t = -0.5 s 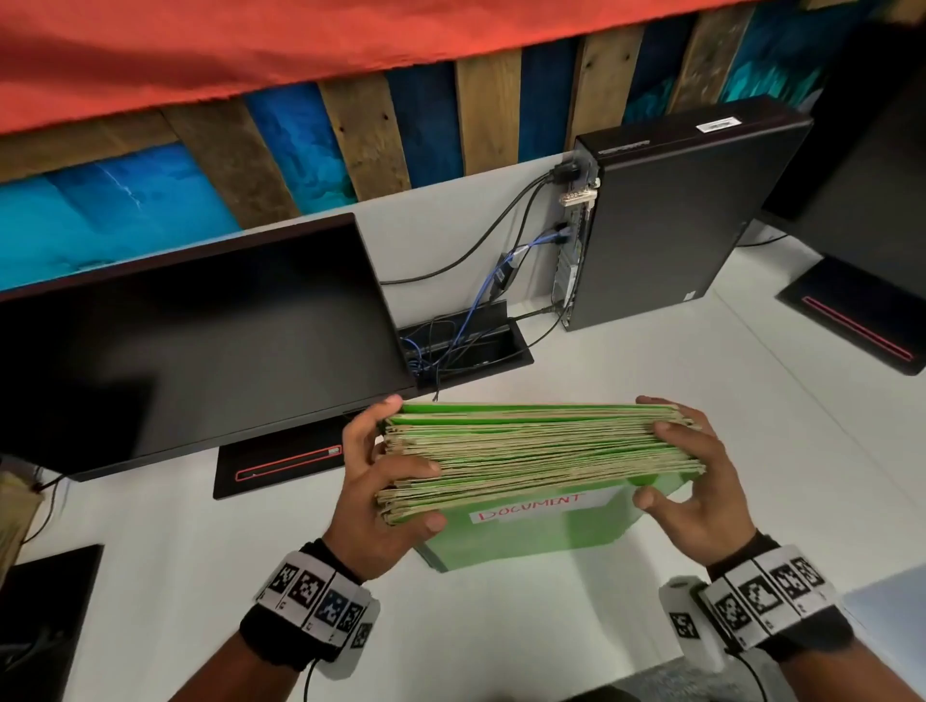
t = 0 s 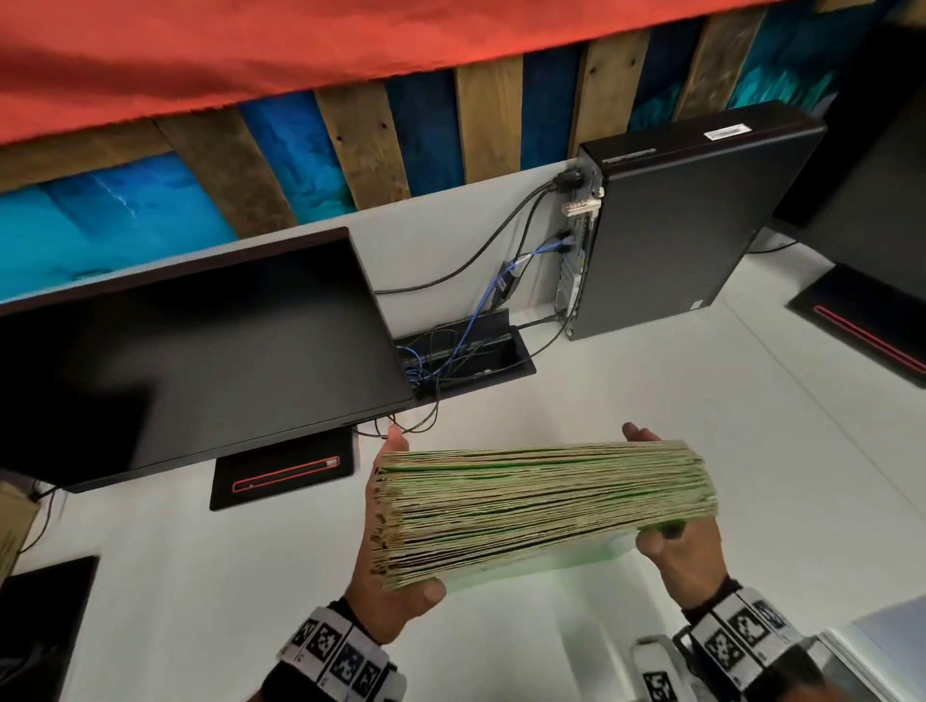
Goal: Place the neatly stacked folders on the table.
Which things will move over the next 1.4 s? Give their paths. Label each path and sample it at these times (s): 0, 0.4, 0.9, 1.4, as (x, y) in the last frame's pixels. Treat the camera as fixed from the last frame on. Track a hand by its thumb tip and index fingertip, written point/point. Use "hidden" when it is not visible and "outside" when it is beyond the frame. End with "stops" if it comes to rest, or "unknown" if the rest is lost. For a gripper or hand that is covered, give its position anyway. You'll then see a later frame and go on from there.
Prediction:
stack of green document folders: (540, 510) (542, 506) (715, 491) (754, 443)
left hand: (455, 566)/(424, 480) (488, 569)/(461, 537) (656, 443)/(610, 461) (703, 401)/(667, 443)
right hand: (654, 528)/(613, 453) (590, 530)/(613, 525) (757, 425)/(771, 459) (799, 406)/(824, 429)

